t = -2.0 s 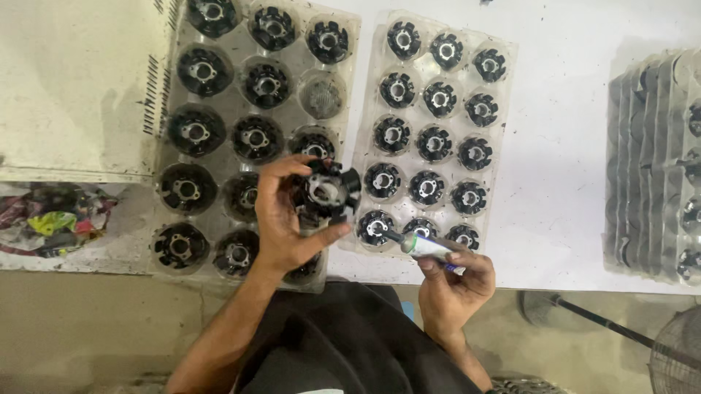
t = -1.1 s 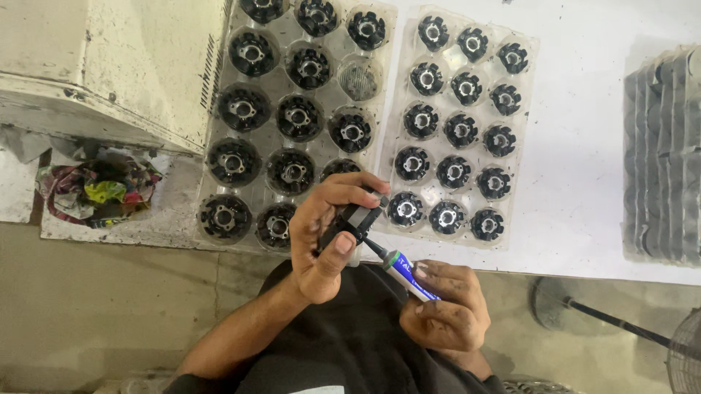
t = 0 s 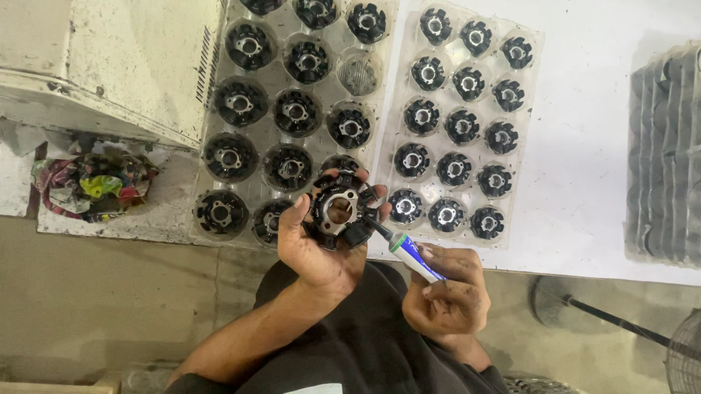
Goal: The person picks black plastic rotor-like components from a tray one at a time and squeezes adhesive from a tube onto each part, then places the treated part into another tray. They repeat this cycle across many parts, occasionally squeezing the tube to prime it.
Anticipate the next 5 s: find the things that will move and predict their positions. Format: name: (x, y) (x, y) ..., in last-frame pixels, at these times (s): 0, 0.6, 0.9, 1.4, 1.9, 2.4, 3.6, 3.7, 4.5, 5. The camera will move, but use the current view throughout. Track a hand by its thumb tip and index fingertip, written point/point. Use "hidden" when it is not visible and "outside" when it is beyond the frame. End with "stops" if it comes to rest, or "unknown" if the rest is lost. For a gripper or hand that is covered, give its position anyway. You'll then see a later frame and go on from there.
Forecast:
white and blue adhesive tube: (412, 255) (413, 241) (426, 218) (463, 184) (475, 169) (500, 179) (543, 137) (539, 110) outside (533, 13)
black rotor component: (341, 210) (352, 193) (354, 175) (381, 177) (415, 190) (366, 86) (380, 55) stops
clear plastic tray of rotors: (461, 126) (461, 126) (461, 126) (461, 126) (461, 126) (461, 126) (461, 126) (461, 126) (469, 112) (470, 119)
left hand: (299, 197)/(335, 173) (314, 176)/(349, 163) (318, 159)/(350, 150) (362, 158)/(377, 158) (404, 170)/(413, 171) (352, 68)/(353, 67) (426, 246)/(420, 245) (430, 238)/(425, 241) (447, 219)/(433, 220) (446, 213)/(428, 208)
right hand: (413, 259)/(436, 286) (418, 245)/(439, 265) (427, 223)/(456, 242) (462, 193)/(491, 197) (477, 178)/(503, 181) (500, 187)/(525, 191) (522, 146)/(526, 134) (521, 119)/(520, 112) outside (524, 18)/(531, 15)

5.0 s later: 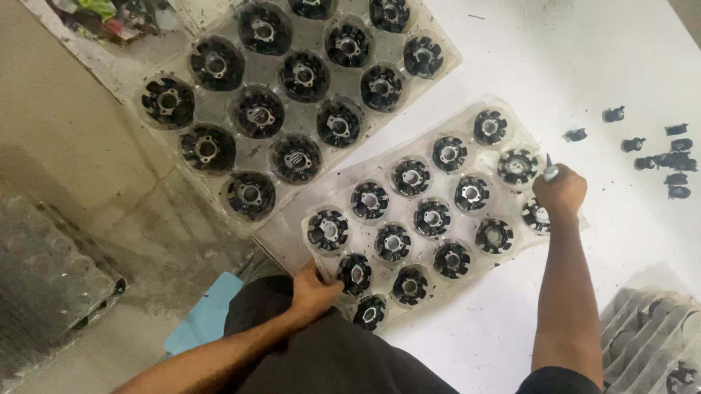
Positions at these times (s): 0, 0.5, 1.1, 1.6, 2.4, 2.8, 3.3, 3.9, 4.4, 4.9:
white and blue adhesive tube: (551, 173) (602, 196) outside outside (76, 13) (84, 29) (81, 43) (101, 70) (100, 91) (101, 96)
clear plastic tray of rotors: (432, 218) (458, 228) (303, 83) (314, 79) (273, 54) stops
multicolored cloth rag: (115, 17) (115, 17) (115, 17) (115, 17) (118, 15) (114, 42) (80, 25) (37, 21) (74, 49) (80, 51)
left hand: (339, 281)/(331, 264) (342, 265)/(334, 255) (202, 169)/(187, 162) (137, 137)/(138, 135) (67, 10)/outside (71, 29)/(69, 21) (27, 13)/(24, 2) outside (8, 21)/(11, 7) (7, 27)/(11, 12)
right hand: (541, 170)/(548, 173) (599, 208)/(608, 206) (495, 3)/outside outside (60, 27)/(83, 8) (77, 40)/(85, 14) (61, 53)/(88, 43) (120, 90)/(116, 79) (112, 111)/(109, 108) (98, 125)/(101, 118)

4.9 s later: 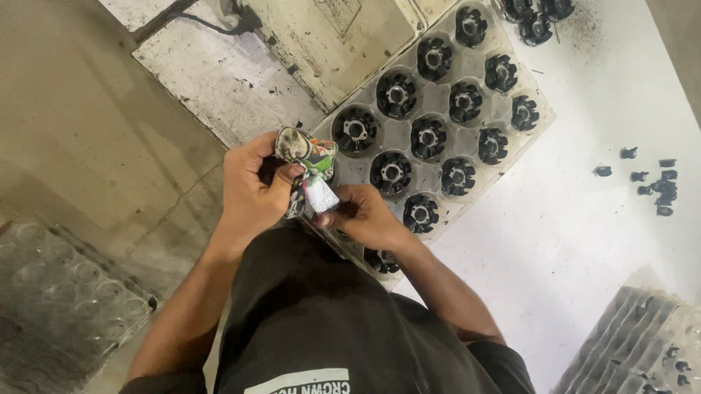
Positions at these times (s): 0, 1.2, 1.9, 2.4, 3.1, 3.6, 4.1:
white and blue adhesive tube: (319, 194) (324, 199) (328, 205) (328, 204) (335, 210) (345, 207) (374, 187)
multicolored cloth rag: (305, 156) (314, 165) (315, 167) (322, 171) (328, 174) (341, 164) (365, 152)
left hand: (296, 163)/(306, 152) (306, 170)/(312, 163) (303, 173)/(313, 165) (304, 176)/(311, 168) (310, 178)/(317, 171) (325, 167)/(337, 153) (341, 165)/(342, 151)
right hand: (322, 221)/(318, 212) (322, 218)/(319, 219) (329, 211)/(320, 225) (326, 226)/(317, 229) (334, 227)/(321, 233) (343, 234)/(332, 225) (360, 207)/(357, 205)

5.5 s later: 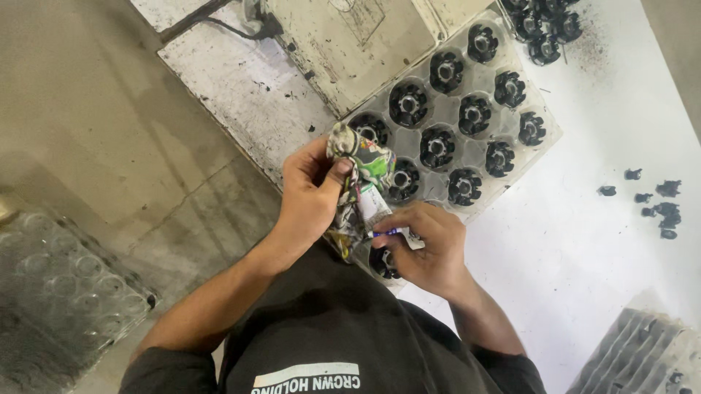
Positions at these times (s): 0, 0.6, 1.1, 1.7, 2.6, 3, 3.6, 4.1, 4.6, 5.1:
white and blue adhesive tube: (375, 208) (381, 201) (364, 196) (368, 204) (499, 274) (513, 296) (518, 285) (515, 294) (544, 334) (544, 356)
multicolored cloth rag: (357, 175) (356, 165) (321, 183) (319, 176) (292, 109) stops
black rotor component: hidden hidden hidden hidden hidden hidden hidden (518, 112) (493, 248) (498, 277)
left hand: (351, 159)/(360, 153) (364, 183)/(363, 177) (329, 181)/(321, 174) (325, 174)/(327, 166) (481, 168)/(498, 140) (527, 84)/(541, 65) (484, 45)/(471, 16) (521, 111)/(511, 99) (496, 270)/(518, 251) (487, 270)/(504, 260)
right hand: (381, 236)/(388, 228) (390, 208)/(384, 192) (367, 208)/(379, 182) (378, 210)/(385, 197) (506, 284)/(499, 270) (523, 307)/(512, 293) (528, 294)/(515, 285) (525, 305)/(514, 295) (551, 346)/(543, 332) (550, 368)/(545, 352)

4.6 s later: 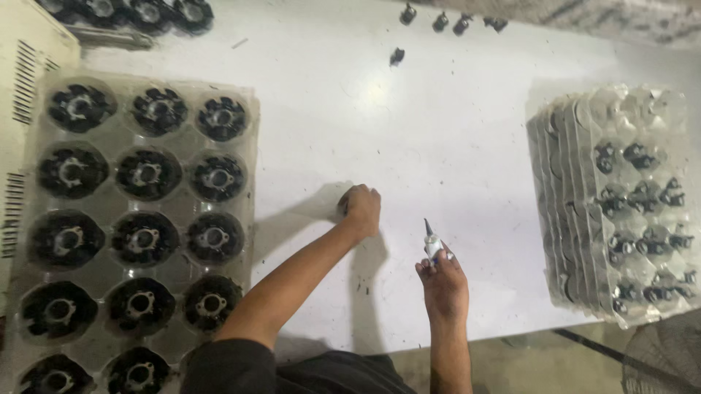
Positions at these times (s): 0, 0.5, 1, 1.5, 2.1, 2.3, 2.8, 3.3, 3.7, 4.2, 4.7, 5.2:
white and blue adhesive tube: (435, 246) (442, 274) (431, 286) (441, 339) (457, 378) (449, 372) (450, 371) (450, 369) (445, 357) (443, 348) (438, 342) (450, 298)
black rotor component: (349, 201) (360, 234) (347, 230) (369, 311) outside outside (407, 392) (400, 381) (383, 355) (369, 323) (366, 312) (304, 203)
left hand: (369, 216)/(372, 181) (346, 238)/(348, 217) (348, 232)/(337, 224) (378, 334)/(358, 273) outside/(420, 387) outside/(418, 385) outside/(411, 374) outside/(393, 368) (334, 384)/(361, 321) (323, 324)/(359, 283) (320, 304)/(360, 274) (280, 190)/(297, 181)
right hand: (444, 254)/(436, 241) (451, 283)/(443, 266) (434, 296)/(433, 277) (446, 347)/(461, 330) (460, 381)/(477, 373) (456, 371)/(471, 371) (460, 367)/(475, 373) (461, 367)/(473, 368) (451, 359)/(467, 355) (450, 346)/(467, 351) (443, 341)/(461, 347) (455, 309)/(466, 297)

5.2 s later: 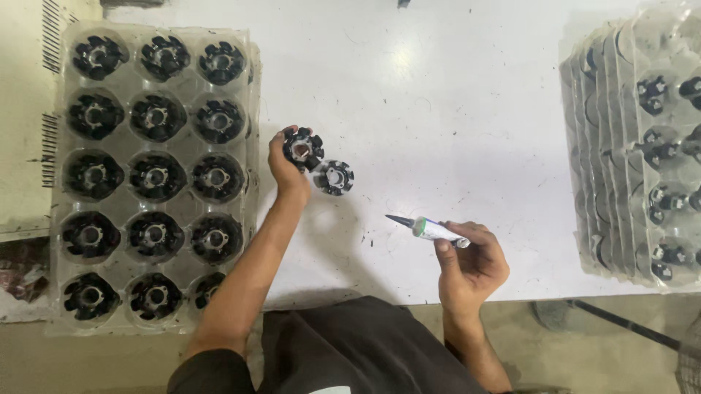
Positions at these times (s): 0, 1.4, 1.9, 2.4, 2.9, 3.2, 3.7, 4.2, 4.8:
white and blue adhesive tube: (434, 230) (426, 173) (435, 167) (431, 214) (422, 239) (414, 238) (411, 277) (386, 299) (381, 289)
black rotor component: (302, 148) (231, 12) hidden hidden hidden hidden hidden hidden hidden
black rotor component: (334, 177) (334, 177) (334, 177) (341, 174) (346, 176) (352, 176) (337, 208) (318, 275) (316, 271)
left hand: (277, 133)/(295, 125) (266, 8)/outside (356, 64)/(350, 39) (337, 171)/(341, 156) (347, 164)/(347, 158) (353, 164)/(351, 157) (333, 207)/(329, 201) (324, 282)/(319, 274) (295, 283)/(307, 254)
right hand: (438, 241)/(451, 229) (432, 176)/(438, 170) (440, 172)/(448, 163) (440, 218)/(444, 208) (428, 247)/(430, 236) (417, 247)/(422, 237) (417, 285)/(420, 271) (393, 308)/(394, 292) (388, 295)/(390, 283)

